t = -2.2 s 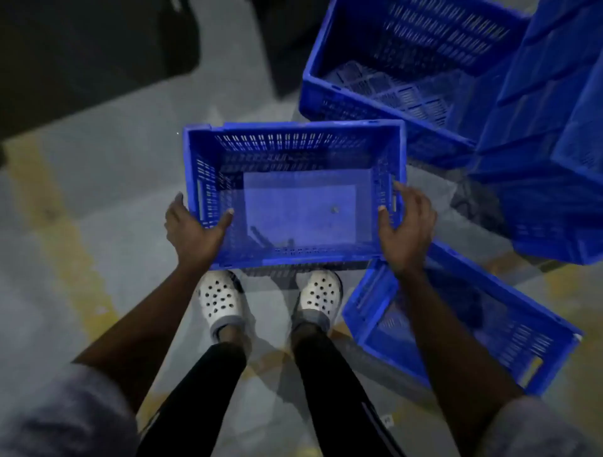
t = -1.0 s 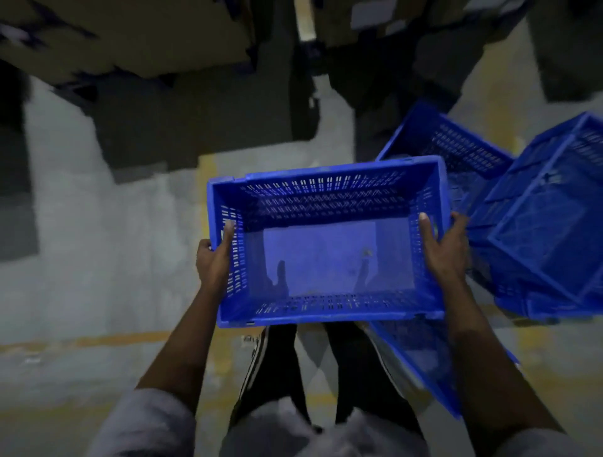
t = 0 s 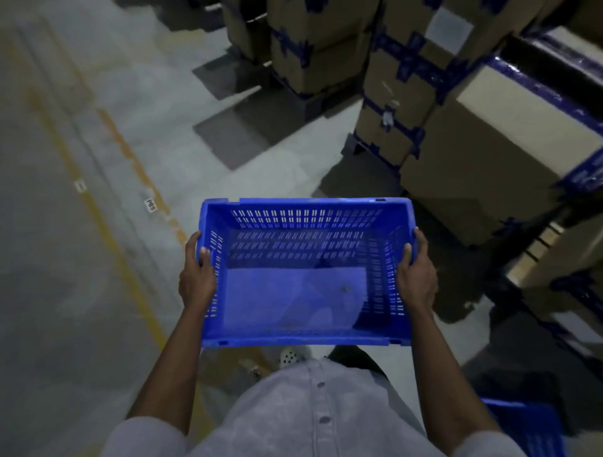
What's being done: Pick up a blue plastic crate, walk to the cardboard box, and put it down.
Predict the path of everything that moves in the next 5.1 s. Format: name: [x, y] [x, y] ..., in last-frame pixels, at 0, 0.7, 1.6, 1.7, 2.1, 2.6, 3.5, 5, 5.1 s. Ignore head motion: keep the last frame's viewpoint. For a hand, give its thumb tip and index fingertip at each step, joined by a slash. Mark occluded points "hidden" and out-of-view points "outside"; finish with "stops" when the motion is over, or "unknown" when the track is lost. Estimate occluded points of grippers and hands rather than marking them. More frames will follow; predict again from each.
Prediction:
blue crate with solid bottom: [308, 273] [243, 148] [149, 35] [143, 23] outside outside outside [141, 35] [141, 39]
left hand: [204, 241]/[198, 230] [142, 124]/[137, 119] [58, 2]/outside outside outside outside outside outside [125, 4]/[129, 3]
right hand: [409, 241]/[420, 227] [304, 84]/[309, 74] outside outside outside outside outside [147, 21]/[155, 24] [148, 27]/[155, 29]

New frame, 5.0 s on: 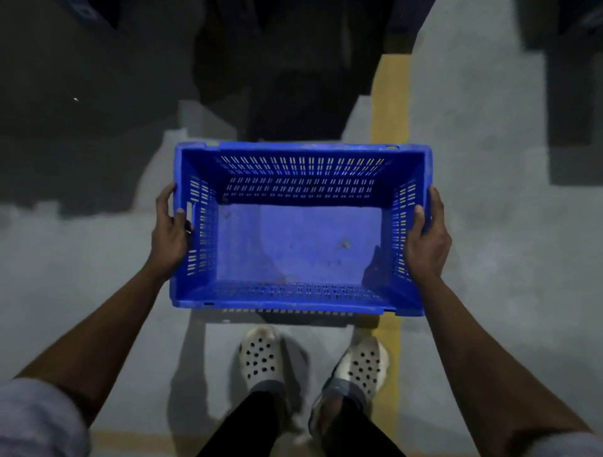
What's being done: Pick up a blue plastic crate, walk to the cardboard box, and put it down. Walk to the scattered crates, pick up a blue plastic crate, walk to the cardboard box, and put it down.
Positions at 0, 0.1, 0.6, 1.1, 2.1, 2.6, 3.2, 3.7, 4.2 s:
blue crate with solid bottom: [301, 230] [302, 237] [302, 238] [314, 215] [314, 215] [314, 215] hidden hidden hidden
left hand: [185, 203]/[177, 184] [192, 212]/[186, 195] [196, 217]/[184, 193] outside unknown
right hand: [425, 203]/[437, 185] [415, 213]/[428, 195] [398, 221]/[426, 200] unknown

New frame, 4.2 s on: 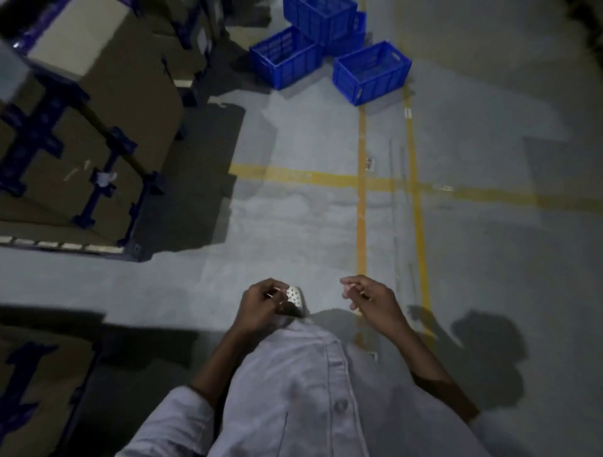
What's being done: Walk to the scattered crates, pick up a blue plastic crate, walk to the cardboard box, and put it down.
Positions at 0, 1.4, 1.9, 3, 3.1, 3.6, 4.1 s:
left hand: [282, 291]/[287, 290] [301, 16]/[304, 14] outside outside outside [302, 5]/[300, 3] outside
right hand: [348, 284]/[342, 280] [341, 5]/[338, 6] outside outside outside [331, 29]/[343, 21] [338, 24]/[350, 17]

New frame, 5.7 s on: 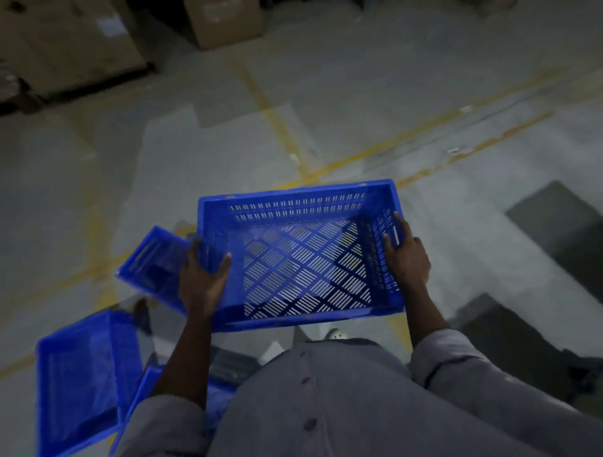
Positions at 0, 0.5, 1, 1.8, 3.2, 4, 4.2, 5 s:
blue crate with lattice bottom: [301, 256] [374, 194] [419, 132] [533, 75] outside outside outside outside
left hand: [230, 252]/[198, 239] [320, 163]/[298, 148] [381, 103]/[370, 86] [491, 54]/[480, 41] outside outside outside outside
right hand: [386, 230]/[399, 210] [461, 203]/[481, 198] [502, 168]/[533, 164] outside outside outside outside outside

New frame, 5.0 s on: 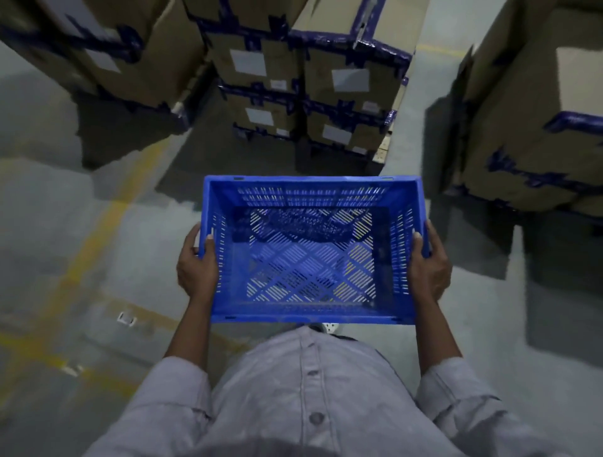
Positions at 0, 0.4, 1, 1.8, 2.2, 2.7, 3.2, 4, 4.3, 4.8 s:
blue crate with lattice bottom: [313, 250] [314, 237] [295, 232] [298, 233] stops
left hand: [205, 232]/[192, 221] [216, 207]/[206, 198] [234, 221]/[235, 205] [250, 221]/[249, 221] [247, 220]/[248, 222] [244, 228]/[245, 227] [243, 240]/[242, 240] [249, 217]/[249, 216] [251, 216]/[251, 214] [248, 220]/[248, 219]
right hand: [421, 228]/[435, 218] [416, 234]/[429, 226] [353, 249]/[364, 237] [351, 247]/[360, 247] [351, 259]/[359, 252] [352, 254]/[359, 245] [354, 247]/[360, 232] [353, 261]/[363, 250] [352, 261]/[363, 253] [355, 257]/[364, 252]

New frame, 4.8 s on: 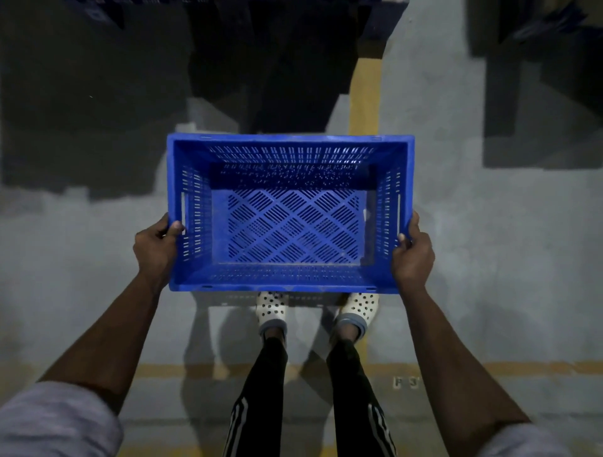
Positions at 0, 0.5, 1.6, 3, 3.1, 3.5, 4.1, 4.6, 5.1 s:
blue crate with lattice bottom: [291, 215] [290, 212] [290, 210] [296, 197] [296, 197] [296, 197] [296, 197] hidden hidden
left hand: [179, 217]/[179, 213] [180, 214]/[174, 210] [179, 228]/[169, 210] [292, 409]/[275, 314] [334, 450]/[306, 344] outside outside outside outside
right hand: [405, 231]/[417, 215] [398, 236]/[413, 211] [395, 235]/[411, 218] [437, 417]/[459, 354] outside/[488, 389] outside outside outside outside

